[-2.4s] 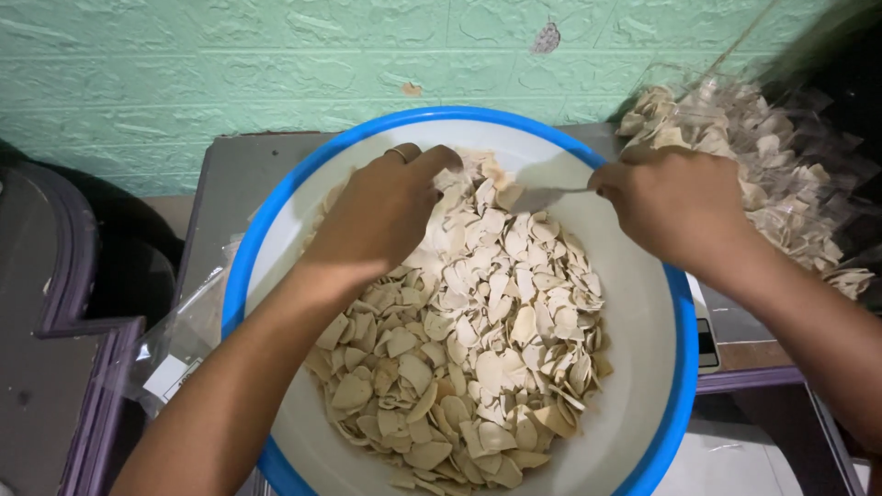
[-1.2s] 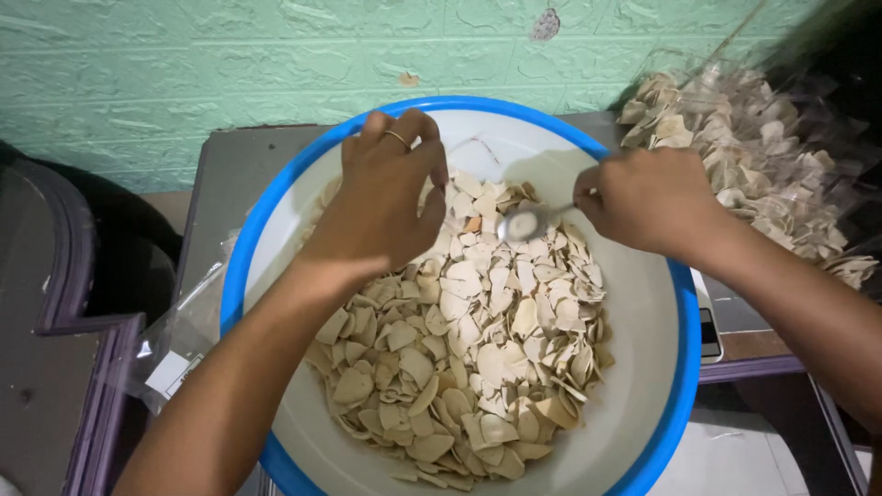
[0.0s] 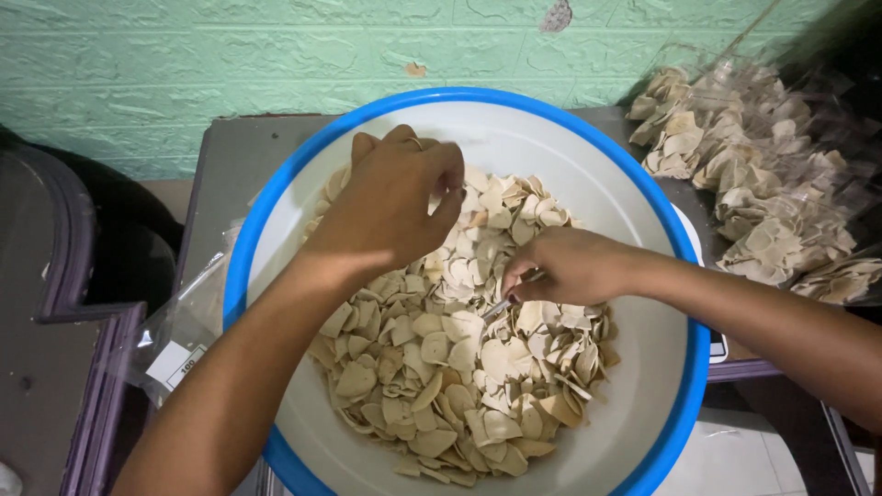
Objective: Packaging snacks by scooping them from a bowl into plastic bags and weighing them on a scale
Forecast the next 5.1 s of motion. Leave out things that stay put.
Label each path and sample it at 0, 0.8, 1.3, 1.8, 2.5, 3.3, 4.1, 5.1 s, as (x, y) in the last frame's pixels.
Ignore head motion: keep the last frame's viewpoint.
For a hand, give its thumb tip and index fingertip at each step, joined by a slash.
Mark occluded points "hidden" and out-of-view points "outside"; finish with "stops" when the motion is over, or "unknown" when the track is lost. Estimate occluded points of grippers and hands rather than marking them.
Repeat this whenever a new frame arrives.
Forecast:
metal spoon: (499, 306) (593, 220) (576, 193) (549, 206) (566, 140) hidden (488, 205) (632, 165)
clear plastic snack bag: (452, 214) (463, 236) (469, 249) (471, 249) (456, 221) (456, 170) (444, 159) (455, 204)
left hand: (449, 197)/(448, 204) (465, 233)/(472, 234) (477, 259)/(472, 262) (478, 258)/(477, 261) (469, 206)/(475, 219) (464, 170)/(464, 169) (453, 158)/(456, 158) (461, 194)/(462, 200)
right hand: (511, 296)/(509, 294) (636, 195)/(611, 201) (609, 164)/(605, 176) (567, 186)/(575, 187) (593, 134)/(611, 132) (516, 209)/(518, 218) (499, 206)/(491, 213) (660, 156)/(654, 164)

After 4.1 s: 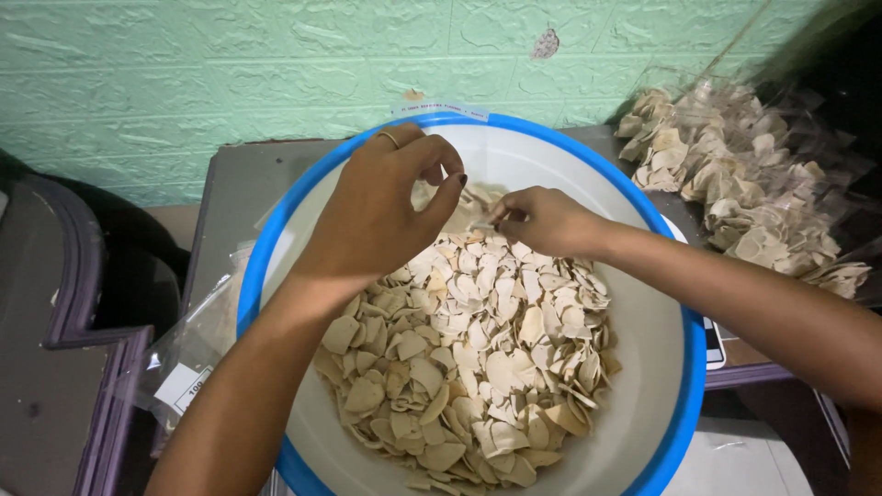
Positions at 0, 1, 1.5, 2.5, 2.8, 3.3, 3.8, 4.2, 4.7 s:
metal spoon: (488, 222) (622, 181) (525, 195) (514, 249) (503, 268) (481, 260) (479, 253) (486, 261) (532, 264)
clear plastic snack bag: (448, 179) (457, 221) (477, 250) (440, 190) (439, 187) (440, 186) (444, 187) (442, 187) (447, 201)
left hand: (456, 178)/(458, 178) (464, 211)/(464, 217) (480, 249)/(486, 248) (448, 195)/(446, 198) (449, 195)/(447, 199) (452, 195)/(447, 200) (453, 194)/(450, 199) (451, 196)/(449, 200) (457, 211)/(459, 209)
right hand: (498, 222)/(491, 229) (648, 172)/(642, 179) (536, 188)/(562, 183) (544, 241)/(549, 240) (525, 257)/(529, 257) (506, 255)/(512, 259) (508, 255)/(504, 256) (525, 255)/(510, 255) (596, 252)/(572, 250)

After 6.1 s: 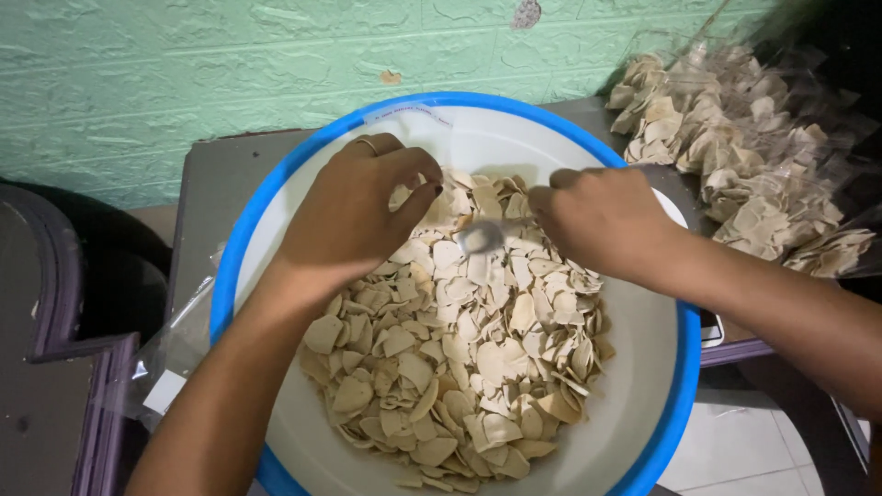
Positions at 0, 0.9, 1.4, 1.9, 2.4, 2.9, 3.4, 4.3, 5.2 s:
metal spoon: (507, 229) (527, 250) (537, 276) (490, 242) (492, 251) (476, 282) (490, 264) (514, 164) (589, 160)
clear plastic snack bag: (425, 176) (418, 172) (420, 175) (419, 173) (416, 174) (419, 174) (416, 176) (449, 243) (457, 241)
left hand: (433, 187)/(439, 182) (431, 188)/(438, 185) (430, 188)/(437, 187) (428, 191)/(437, 187) (430, 191)/(438, 187) (431, 192)/(439, 191) (431, 191)/(439, 192) (463, 243)/(472, 244) (460, 237)/(474, 233)
right hand: (535, 208)/(555, 213) (562, 221)/(561, 230) (567, 249)/(569, 254) (531, 226)/(528, 228) (532, 232)/(525, 236) (505, 261)/(500, 264) (524, 246)/(517, 248) (564, 137)/(562, 145) (662, 146)/(649, 142)

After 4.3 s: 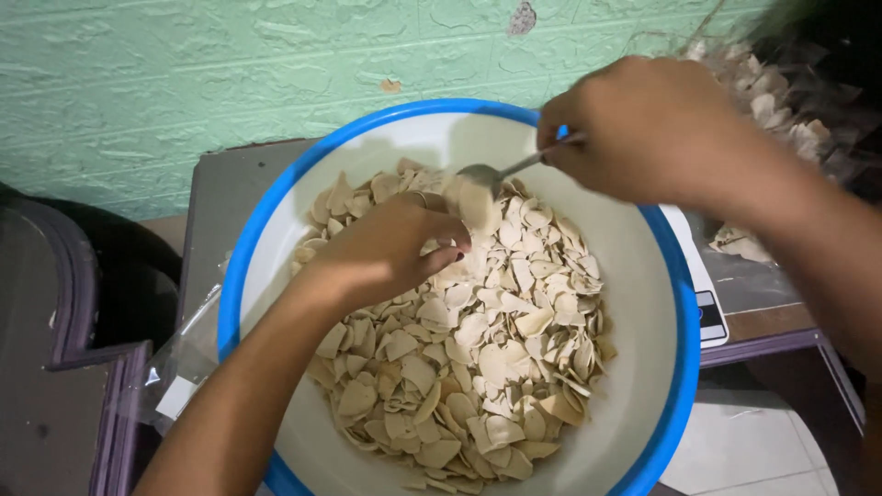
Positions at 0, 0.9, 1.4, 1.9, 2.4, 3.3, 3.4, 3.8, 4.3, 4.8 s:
metal spoon: (510, 169) (584, 163) (571, 320) (601, 325) (591, 325) (483, 169) (483, 175) (477, 179) (471, 188) (512, 141)
clear plastic snack bag: (448, 248) (456, 246) (443, 224) (442, 226) (441, 229) (447, 242) (446, 243) (449, 245) (454, 250) (446, 234)
left hand: (462, 248)/(471, 248) (458, 241)/(472, 238) (450, 235)/(458, 232) (447, 234)/(457, 234) (450, 240)/(459, 236) (454, 249)/(466, 246) (456, 245)/(465, 242) (459, 233)/(464, 232) stops
right hand: (557, 142)/(556, 150) (655, 149)/(643, 144) (627, 279)/(599, 293) (620, 304)/(610, 306) (600, 303)/(595, 306) (490, 142)/(546, 143) (488, 150)/(542, 147) (483, 152)/(541, 147) (473, 163)/(525, 151) (537, 111)/(586, 114)

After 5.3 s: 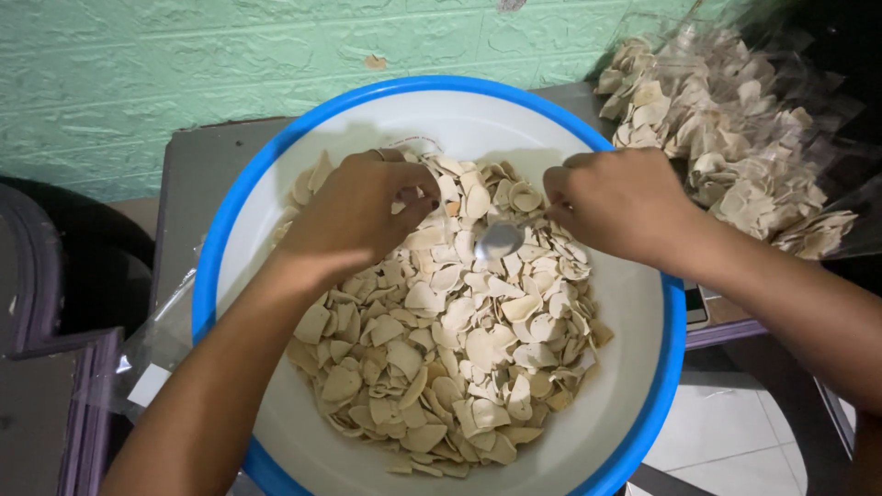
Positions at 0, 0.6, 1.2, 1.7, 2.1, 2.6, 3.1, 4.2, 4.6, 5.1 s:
metal spoon: (524, 226) (502, 282) (539, 318) (558, 269) (548, 135) (509, 138) (514, 141) (466, 136) (492, 103) (646, 139)
clear plastic snack bag: (420, 204) (422, 203) (423, 207) (432, 225) (444, 235) (441, 229) (444, 228) (463, 221) (454, 161) (440, 148)
left hand: (425, 207)/(434, 207) (425, 205)/(432, 207) (425, 205)/(431, 208) (435, 218)/(450, 221) (446, 228)/(458, 227) (446, 223)/(456, 230) (446, 222)/(456, 224) (468, 195)/(481, 181) (478, 225)/(446, 134) (470, 212)/(434, 120)
right hand: (558, 211)/(569, 209) (526, 260)/(531, 252) (540, 304)/(542, 301) (571, 245)/(575, 244) (558, 100)/(601, 109) (528, 97)/(572, 100) (532, 103)/(571, 104) (501, 189)/(489, 182) (499, 149)/(489, 142) (617, 183)/(595, 183)

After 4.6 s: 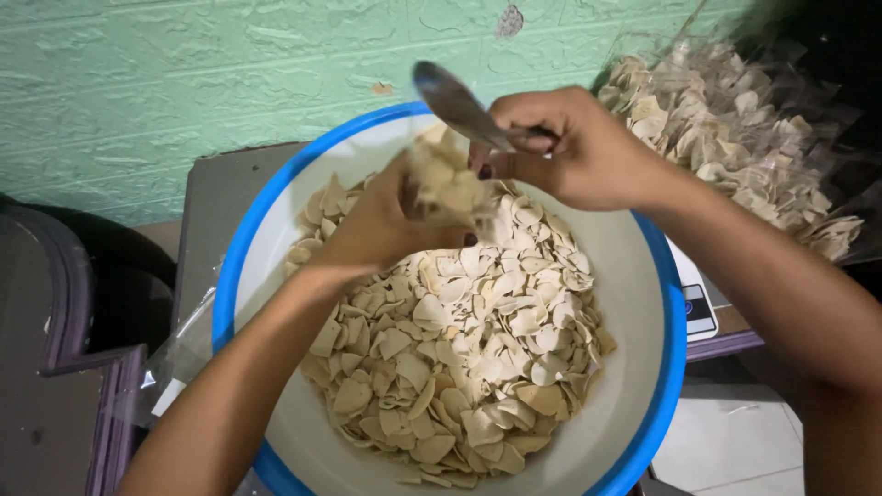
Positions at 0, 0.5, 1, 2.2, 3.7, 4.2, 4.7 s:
metal spoon: (482, 128) (631, 156) (531, 317) (541, 309) outside (687, 159) (702, 152)
clear plastic snack bag: (449, 182) (436, 171) (427, 169) (417, 158) (745, 156) (657, 227) (649, 222)
left hand: (474, 241)/(443, 157) (465, 229)/(431, 145) (457, 207)/(454, 173) (450, 204)/(430, 131) (447, 216)/(442, 141) (422, 203)/(420, 155) (423, 210)/(425, 161)
right hand: (491, 170)/(480, 164) (607, 197)/(587, 198) (579, 302)/(563, 272) (583, 295)/(570, 265) (805, 132)/(817, 140) (669, 199)/(670, 218) (693, 189)/(683, 195)

